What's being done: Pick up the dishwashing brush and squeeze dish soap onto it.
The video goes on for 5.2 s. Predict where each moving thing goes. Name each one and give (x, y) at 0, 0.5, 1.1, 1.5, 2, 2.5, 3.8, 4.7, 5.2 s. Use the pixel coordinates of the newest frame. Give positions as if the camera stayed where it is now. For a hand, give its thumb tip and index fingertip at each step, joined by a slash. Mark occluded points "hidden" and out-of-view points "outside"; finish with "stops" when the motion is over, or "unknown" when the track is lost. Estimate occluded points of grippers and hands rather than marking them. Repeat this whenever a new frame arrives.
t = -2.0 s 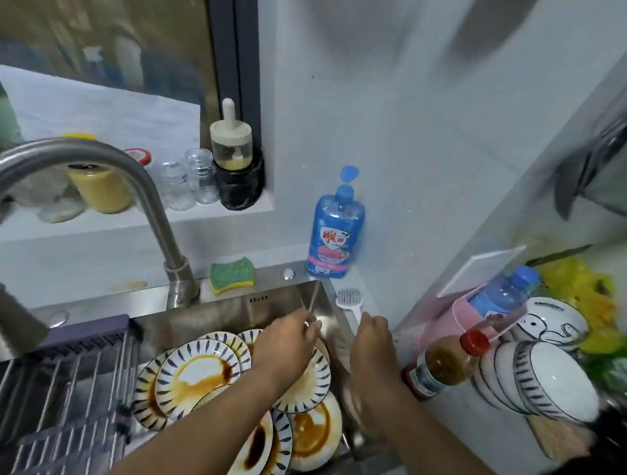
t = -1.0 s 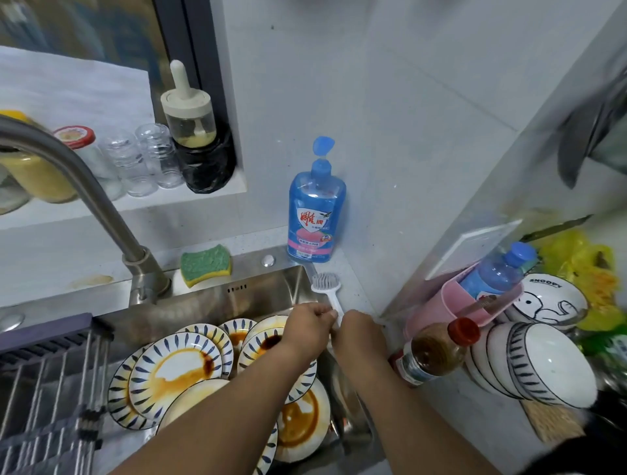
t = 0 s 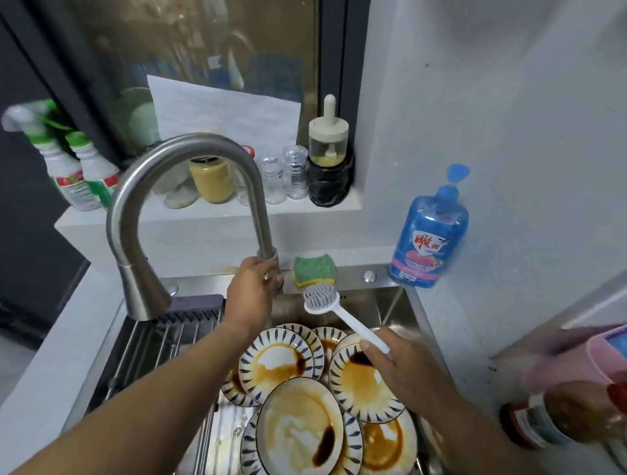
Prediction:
white dish brush: (348, 318) (341, 324) (324, 332) (303, 347) (303, 363) (293, 376) (377, 364) (464, 258) (454, 246)
curved steel faucet spout: (167, 155) (167, 155) (167, 155) (189, 163) (253, 188) (253, 192) (227, 172) stops
thin steel faucet lever: (274, 277) (273, 283) (266, 296) (266, 296) hidden hidden hidden hidden hidden
left hand: (277, 275)/(281, 268) (276, 284)/(280, 284) (211, 245)/(209, 221) (119, 264)/(127, 255) (222, 290)/(220, 273) (228, 302)/(222, 281) (375, 263)/(373, 250) (405, 164)/(456, 161) (464, 175)/(466, 166)
right hand: (365, 341)/(369, 346) (357, 343)/(369, 358) (340, 345)/(357, 362) (316, 365)/(344, 379) (314, 381)/(345, 390) (309, 395)/(341, 397) (408, 388)/(407, 371) (464, 286)/(459, 304) (450, 269)/(442, 284)

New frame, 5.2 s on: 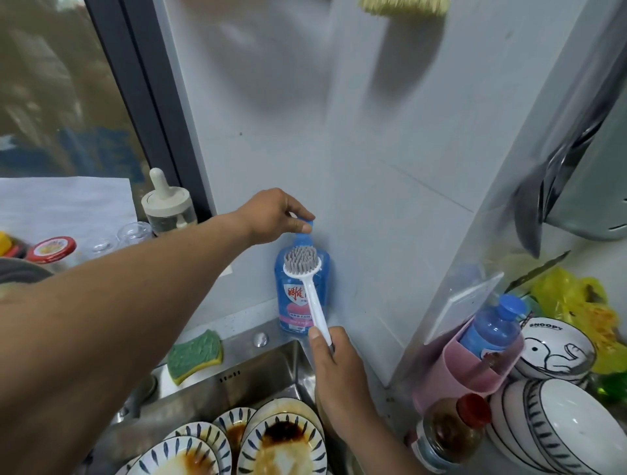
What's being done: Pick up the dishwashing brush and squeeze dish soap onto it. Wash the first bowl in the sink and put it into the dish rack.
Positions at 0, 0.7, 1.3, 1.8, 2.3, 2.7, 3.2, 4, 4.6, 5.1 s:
white dish brush: (315, 301) (313, 301) (311, 299) (318, 284) (254, 422) outside outside outside outside outside
left hand: (308, 228)/(311, 218) (306, 238)/(306, 227) (306, 235)/(306, 223) (283, 193)/(279, 186) outside outside outside outside outside outside
right hand: (315, 326)/(313, 343) (317, 324)/(311, 341) (317, 322)/(312, 332) (322, 315)/(319, 340) (272, 452)/outside outside outside outside outside outside

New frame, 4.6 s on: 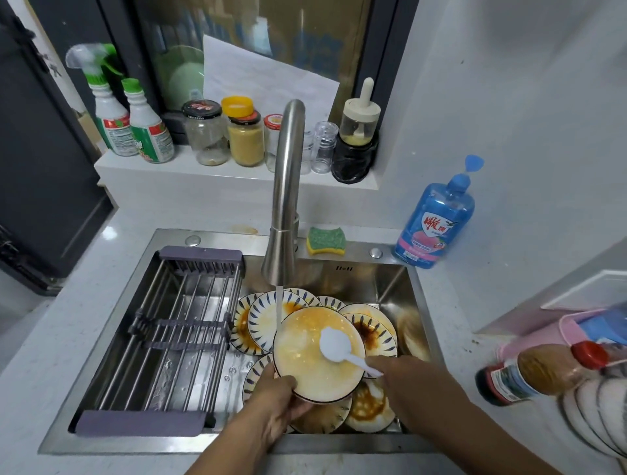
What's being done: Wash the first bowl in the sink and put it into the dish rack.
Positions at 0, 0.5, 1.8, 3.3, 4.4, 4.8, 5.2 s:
white dish brush: (358, 361) (375, 330) (380, 308) (367, 321) (333, 340) (369, 347) (352, 380)
white bowl with black rim: (318, 355) (306, 341) (325, 325) (334, 327) (324, 347) (323, 351) (306, 347)
left hand: (293, 388)/(292, 361) (267, 364)/(278, 329) (306, 241)/(299, 250) (313, 360)/(315, 343) (309, 375)/(310, 360) (300, 371)/(302, 356) (287, 374)/(289, 357)
right hand: (378, 373)/(359, 352) (390, 343)/(381, 331) (363, 343)/(381, 355) (385, 325)/(376, 316) (348, 344)/(342, 342) (384, 348)/(381, 347) (372, 379)/(366, 381)

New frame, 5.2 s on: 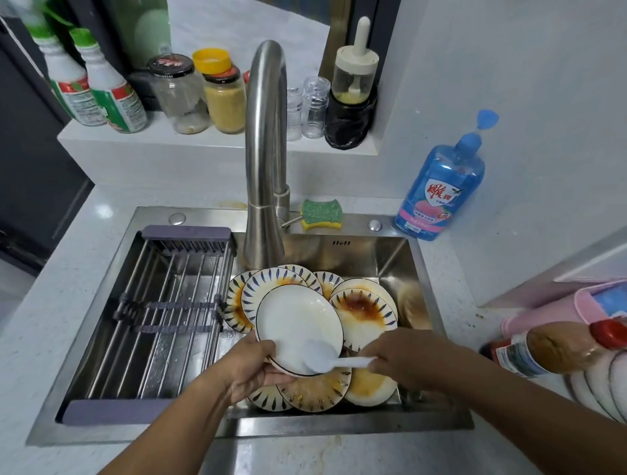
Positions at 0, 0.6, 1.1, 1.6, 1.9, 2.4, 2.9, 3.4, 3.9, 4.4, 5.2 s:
white dish brush: (348, 362) (367, 305) (361, 298) (366, 294) (357, 278) (357, 274) (350, 275) (348, 282) (307, 311) (314, 316) (347, 298)
white bowl with black rim: (299, 330) (302, 320) (307, 308) (311, 307) (300, 306) (298, 297) (290, 302) (291, 313) (298, 325) (301, 337) (305, 340)
left hand: (280, 358)/(282, 339) (274, 337)/(282, 329) (280, 311)/(272, 298) (251, 259)/(260, 258) (290, 210)/(297, 199) (294, 220)/(298, 216) (290, 226)/(294, 223) (259, 317)/(268, 313) (273, 319)/(279, 315) (275, 325)/(281, 327) (263, 326)/(281, 342)
right hand: (369, 361)/(363, 362) (368, 313)/(368, 327) (335, 331)/(350, 338) (345, 330)/(363, 337) (342, 322)/(358, 327) (339, 316)/(356, 320) (332, 320)/(349, 322) (338, 306)/(344, 321) (322, 313)/(319, 309) (331, 318)/(329, 315) (348, 308)/(356, 319)

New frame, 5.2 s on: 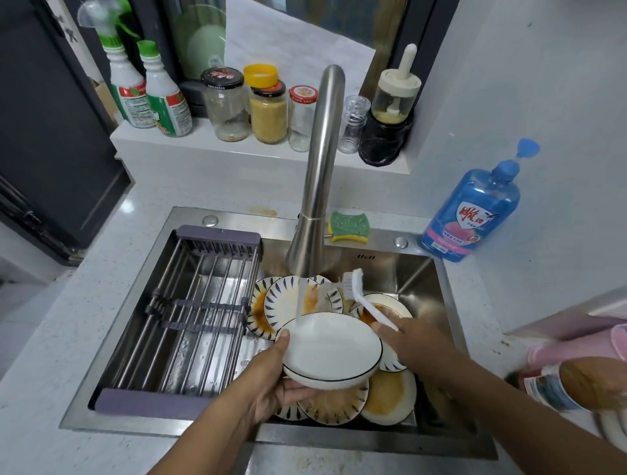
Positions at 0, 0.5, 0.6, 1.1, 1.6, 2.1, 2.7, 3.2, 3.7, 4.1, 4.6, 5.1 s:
white dish brush: (374, 311) (383, 308) (372, 306) (376, 312) (350, 358) (408, 320) (346, 319) (332, 308) (373, 335) (338, 373) (396, 301) (390, 307)
white bowl with black rim: (330, 350) (333, 345) (330, 348) (337, 351) (331, 343) (318, 323) (320, 328) (312, 338) (288, 322) (311, 324) (329, 344) (337, 325)
left hand: (291, 332)/(305, 349) (333, 407)/(338, 338) (321, 383)/(341, 343) (350, 365)/(340, 331) (298, 318)/(332, 321) (295, 325)/(308, 311) (306, 313)/(315, 310) (311, 334)/(310, 319) (276, 326)/(281, 311) (291, 313)/(310, 316) (331, 344)/(323, 322) (348, 371)/(336, 317)
right hand: (375, 322)/(382, 333) (368, 336)/(364, 335) (359, 324)/(359, 334) (388, 319)/(372, 302) (391, 371)/(355, 325) (424, 326)/(410, 313) (370, 327)/(354, 301) (352, 313)/(342, 296) (387, 332)/(378, 332) (373, 389)/(347, 358) (388, 311)/(398, 336) (365, 335)/(372, 334)

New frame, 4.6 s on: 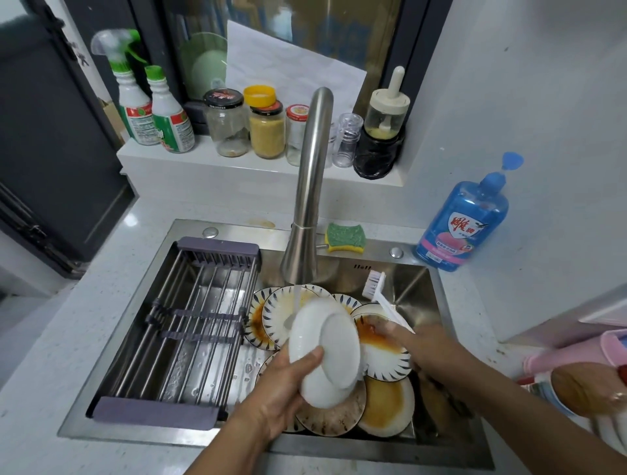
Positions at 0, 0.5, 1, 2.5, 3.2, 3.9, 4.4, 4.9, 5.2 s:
white dish brush: (391, 310) (385, 316) (374, 296) (325, 342) (339, 330) (368, 313) (333, 339) (344, 334) (368, 328)
white bowl with black rim: (325, 353) (333, 334) (315, 323) (323, 352) (319, 350) (306, 331) (294, 318) (294, 311) (292, 310)
left hand: (327, 353)/(320, 332) (343, 380)/(332, 326) (285, 323)/(289, 321) (284, 324)/(308, 338) (279, 327)/(292, 331) (295, 352)/(317, 353) (297, 350)/(313, 342) (297, 341)/(315, 331) (288, 329)/(303, 325)
right hand: (383, 320)/(394, 345) (361, 344)/(367, 343) (361, 308)/(366, 323) (346, 347)/(332, 329) (359, 340)/(346, 328) (387, 321)/(370, 301) (364, 357)/(347, 324) (363, 337)/(349, 329) (388, 333)/(374, 324)

